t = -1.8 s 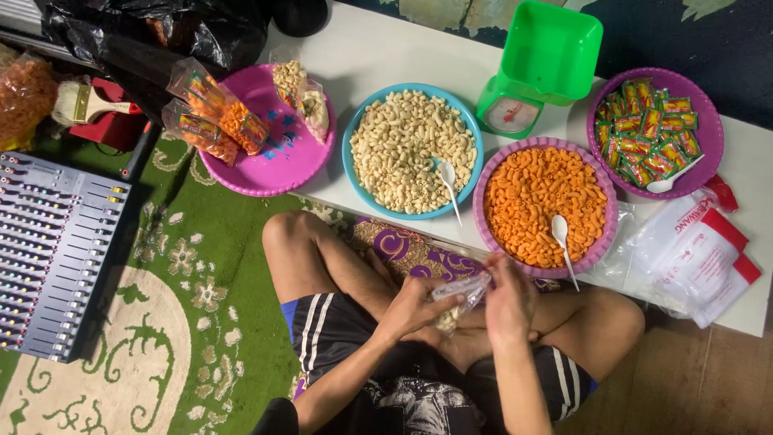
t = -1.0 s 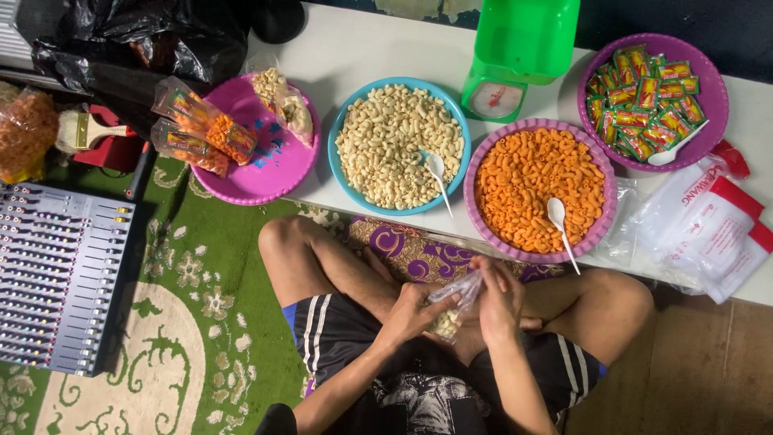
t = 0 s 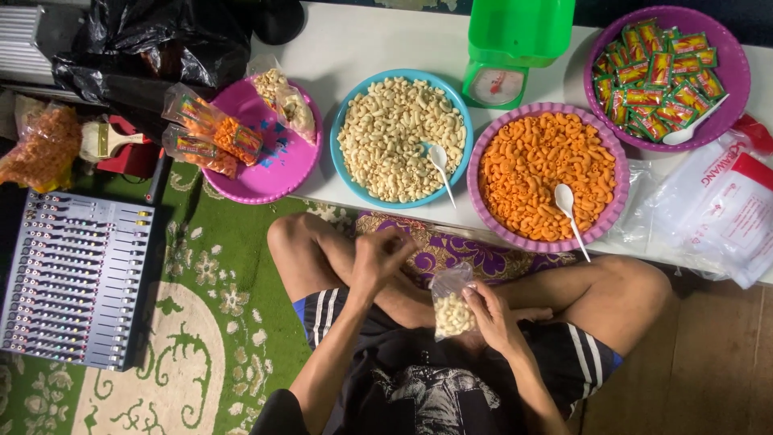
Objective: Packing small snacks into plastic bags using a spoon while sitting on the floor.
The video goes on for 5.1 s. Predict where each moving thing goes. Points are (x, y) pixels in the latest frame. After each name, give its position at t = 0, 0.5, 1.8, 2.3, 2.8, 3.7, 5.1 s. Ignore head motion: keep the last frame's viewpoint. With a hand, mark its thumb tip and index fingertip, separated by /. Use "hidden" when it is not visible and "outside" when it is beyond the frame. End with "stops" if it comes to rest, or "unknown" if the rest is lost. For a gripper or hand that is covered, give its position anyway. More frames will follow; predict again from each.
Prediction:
left hand: (424, 249)/(415, 247) (453, 279)/(449, 284) (455, 291)/(452, 293) (456, 283)/(446, 252) (424, 230)/(426, 214) (455, 293)/(451, 279) (436, 303)/(438, 288)

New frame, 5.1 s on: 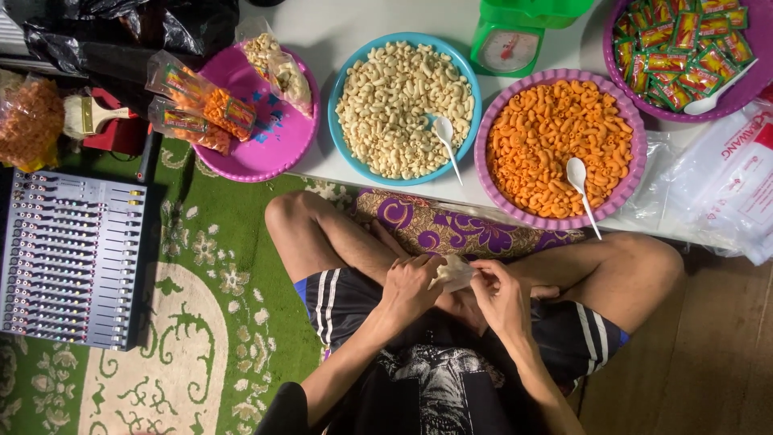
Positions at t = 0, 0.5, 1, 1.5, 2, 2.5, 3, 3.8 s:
small clear plastic bag of pale snacks: (453, 274) (457, 274) (455, 278) (456, 275) (451, 271) (450, 272) (463, 271) (470, 272)
left hand: (441, 282)/(443, 267) (440, 274)/(441, 265) (438, 280)/(437, 273) (446, 284)/(426, 283) (438, 276)/(428, 275) (437, 274)/(428, 275) (436, 283)/(444, 269) (454, 266)/(448, 258)
right hand: (477, 276)/(473, 270) (480, 283)/(483, 276) (474, 291)/(475, 279) (477, 290)/(478, 277) (477, 289)/(478, 274) (470, 289)/(469, 283) (484, 290)/(480, 288) (498, 285)/(494, 289)

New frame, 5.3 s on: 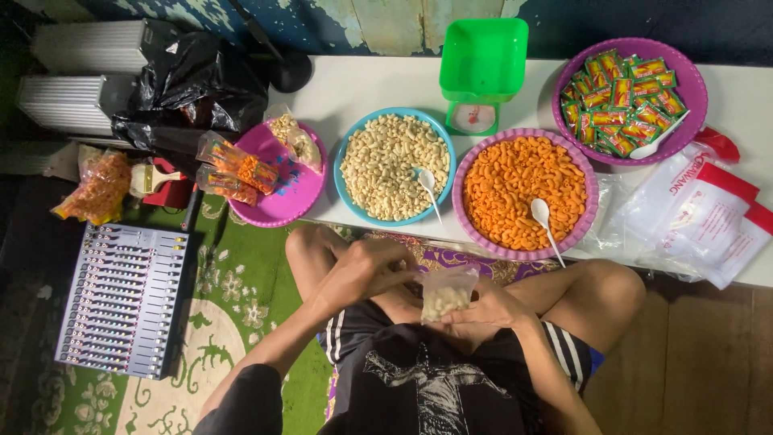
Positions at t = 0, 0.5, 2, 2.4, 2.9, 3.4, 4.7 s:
small clear plastic bag of pale snacks: (447, 296) (476, 290) (398, 279) (395, 275) (391, 271) (399, 272) (381, 286)
left hand: (417, 277)/(414, 270) (450, 289)/(444, 255) (397, 307)/(380, 291) (393, 300)/(391, 275) (396, 299)/(387, 268) (410, 296)/(405, 262) (397, 288)/(377, 267)
right hand: (446, 322)/(439, 284) (472, 318)/(463, 280) (426, 270)/(425, 265) (407, 281)/(409, 254) (404, 286)/(399, 284) (405, 302)/(401, 292) (380, 325)/(371, 291)

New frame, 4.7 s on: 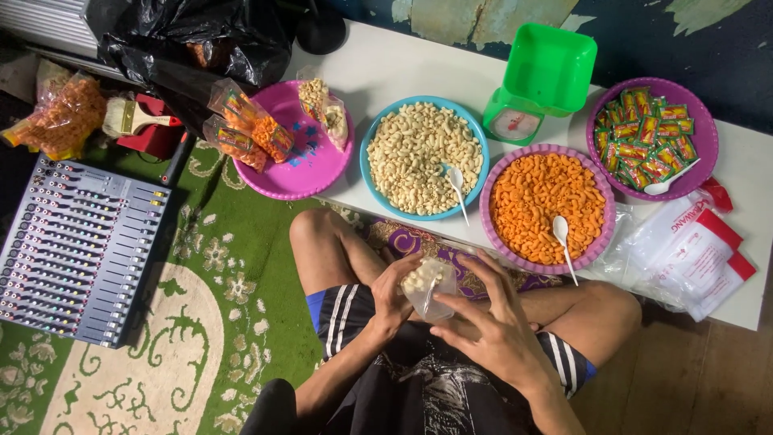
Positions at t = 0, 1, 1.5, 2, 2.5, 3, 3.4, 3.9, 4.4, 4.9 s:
small clear plastic bag of pale snacks: (429, 288) (442, 290) (440, 278) (437, 288) (436, 280) (405, 258) (380, 222) (383, 185) (389, 173) (400, 182)
white plastic spoon: (459, 191) (459, 191) (459, 191) (459, 191) (459, 191) (459, 191) (459, 191) (461, 167) (464, 158) (459, 165)
left hand: (436, 290)/(418, 265) (444, 297)/(434, 260) (440, 293)/(436, 261) (433, 298)/(426, 266) (431, 289)/(423, 262) (412, 266)/(395, 247) (400, 232)/(374, 212) (395, 198)/(380, 179) (396, 184)/(382, 166) (402, 194)/(387, 175)
right hand: (434, 331)/(435, 296) (465, 316)/(463, 307) (456, 303)/(451, 293) (472, 300)/(466, 284) (436, 317)/(440, 303) (482, 268)/(482, 259) (461, 216)/(476, 214) (474, 180)/(478, 177) (476, 166)/(478, 162) (478, 173)/(478, 169)

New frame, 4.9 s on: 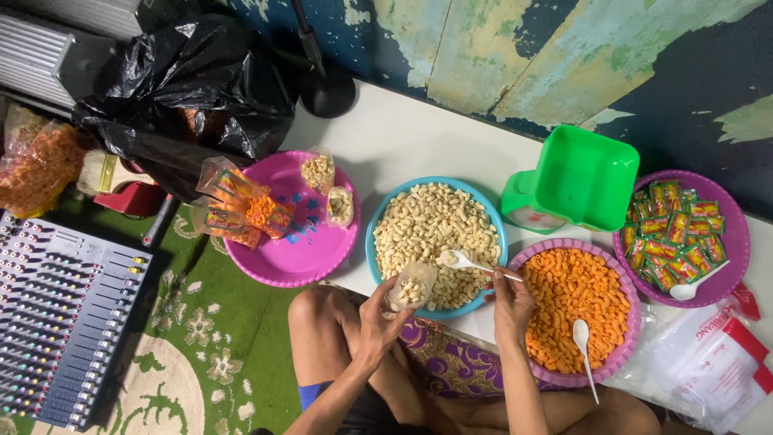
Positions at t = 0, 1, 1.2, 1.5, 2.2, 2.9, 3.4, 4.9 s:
small clear plastic bag of pale snacks: (412, 288) (448, 405) (450, 411) (424, 388) (409, 307) (407, 297) (418, 304) (440, 387)
white plastic spoon: (476, 266) outside outside (536, 417) (483, 254) (475, 256) (499, 280) outside
left hand: (413, 304)/(397, 276) outside/(447, 381) outside/(444, 387) (433, 420)/(416, 371) (406, 319)/(394, 297) (406, 309)/(394, 289) (417, 321)/(404, 297) (448, 414)/(430, 364)
right hand: (497, 275)/(496, 268) outside outside outside/(570, 432) (498, 263)/(494, 257) (494, 265)/(490, 259) (524, 294)/(521, 287) outside

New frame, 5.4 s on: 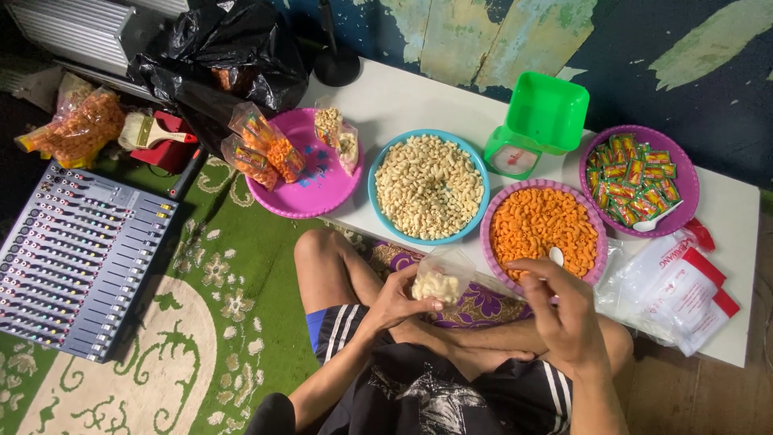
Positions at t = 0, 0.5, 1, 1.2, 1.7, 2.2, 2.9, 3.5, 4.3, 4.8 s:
small clear plastic bag of pale snacks: (440, 282) (441, 291) (442, 304) (434, 295) (386, 248) (397, 217) (366, 211) (373, 228) (378, 260) (368, 269)
white plastic spoon: (489, 280) (469, 305) (474, 327) (470, 300) (496, 219) (481, 194) (419, 171) (450, 193) (435, 220) (452, 214)
left hand: (440, 308)/(442, 270) (452, 322)/(446, 265) (441, 313)/(440, 278) (435, 310)/(432, 272) (405, 260)/(382, 235) (411, 232)/(392, 206) (382, 218)/(362, 204) (392, 239)/(369, 215) (392, 274)/(373, 246) (383, 282)/(365, 255)
right hand: (526, 281)/(512, 268) (473, 311)/(462, 303) (477, 336)/(467, 326) (494, 301)/(476, 299) (514, 223)/(504, 222) (492, 199)/(485, 197) (430, 186)/(417, 175) (460, 214)/(450, 205) (444, 233)/(444, 223) (460, 231)/(458, 219)

